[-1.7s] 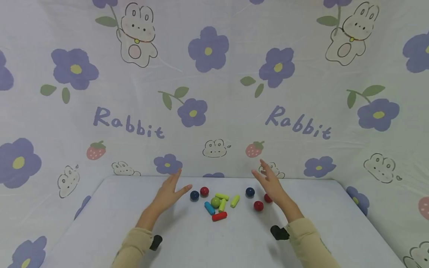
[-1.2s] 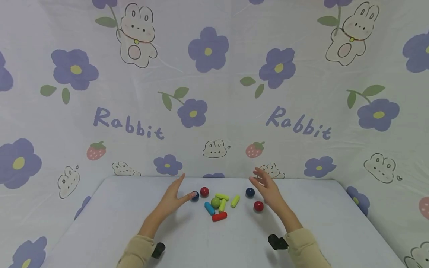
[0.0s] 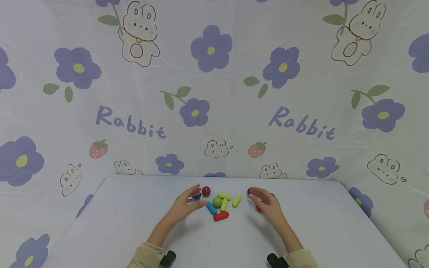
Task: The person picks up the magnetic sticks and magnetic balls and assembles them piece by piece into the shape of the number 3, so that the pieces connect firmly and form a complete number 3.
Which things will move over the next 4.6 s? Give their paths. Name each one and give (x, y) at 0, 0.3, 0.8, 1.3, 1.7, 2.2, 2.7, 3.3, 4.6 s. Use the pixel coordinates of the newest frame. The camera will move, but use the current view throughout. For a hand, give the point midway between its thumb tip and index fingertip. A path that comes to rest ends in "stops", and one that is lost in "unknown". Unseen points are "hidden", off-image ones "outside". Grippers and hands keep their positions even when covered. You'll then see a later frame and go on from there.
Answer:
left hand: (208, 188) (211, 190) (215, 194) (218, 199) (220, 200) (223, 203) (223, 205) (225, 207) (225, 211)
right hand: (251, 187) (252, 188) (254, 192) (257, 197) stops

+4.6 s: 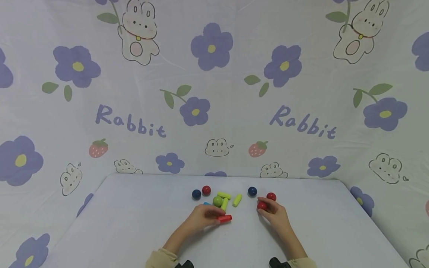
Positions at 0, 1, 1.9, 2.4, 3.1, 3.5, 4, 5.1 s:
red magnetic ball: (262, 206) (262, 207) (259, 207) (251, 210) (243, 216) (241, 218) (238, 220) (238, 221)
right hand: (259, 197) (258, 199) (257, 198) (249, 202) (242, 207) (239, 209) (236, 210) (235, 212)

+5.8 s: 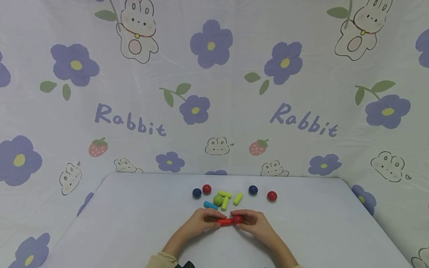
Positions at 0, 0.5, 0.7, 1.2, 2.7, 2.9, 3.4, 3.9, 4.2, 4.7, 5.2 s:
dark blue magnetic ball: (196, 193) (196, 193) (196, 193) (196, 193) (196, 193) (196, 193) (196, 194) (196, 194) (197, 197) (203, 202) (208, 210)
left hand: (227, 213) (226, 212) (226, 212) (226, 210) (202, 185) (202, 185) (203, 187) (202, 188) (204, 190) (208, 196) (214, 203)

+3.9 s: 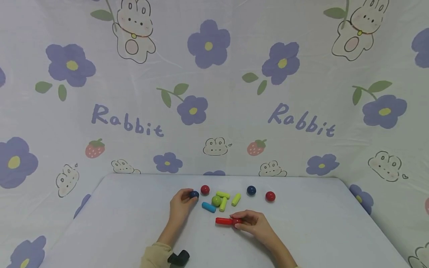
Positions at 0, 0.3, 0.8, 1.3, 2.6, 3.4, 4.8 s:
dark blue magnetic ball: (194, 195) (196, 197) (201, 203) (206, 211) (210, 220) stops
left hand: (200, 188) (202, 190) (207, 196) (212, 203) (215, 211) (215, 212) (228, 213)

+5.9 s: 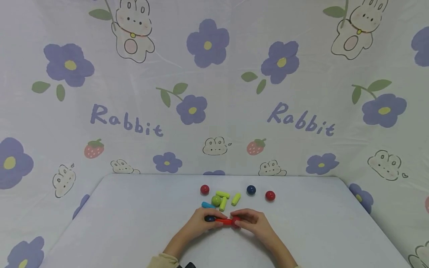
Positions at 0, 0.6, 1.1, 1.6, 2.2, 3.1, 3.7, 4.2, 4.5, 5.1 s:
yellow-green magnetic stick: (236, 199) (236, 199) (236, 199) (236, 198) (237, 199) (239, 204) (237, 209) stops
right hand: (236, 208) (243, 196) (241, 192) (238, 191) (238, 192) (240, 198) stops

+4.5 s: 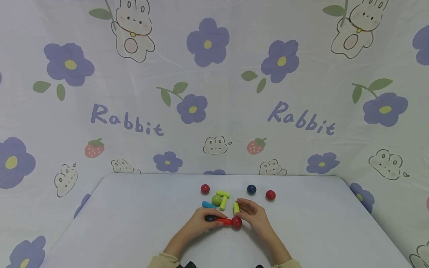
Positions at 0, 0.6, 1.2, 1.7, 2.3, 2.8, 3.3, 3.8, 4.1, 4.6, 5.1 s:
dark blue magnetic ball: (251, 189) (251, 189) (251, 189) (251, 189) (251, 189) (251, 189) (251, 189) (251, 189) (250, 191) (246, 195) (242, 196)
right hand: (239, 199) (239, 199) (239, 200) (239, 201) (239, 201) (239, 199) (246, 184) (250, 182) (249, 185) (246, 188) (243, 189)

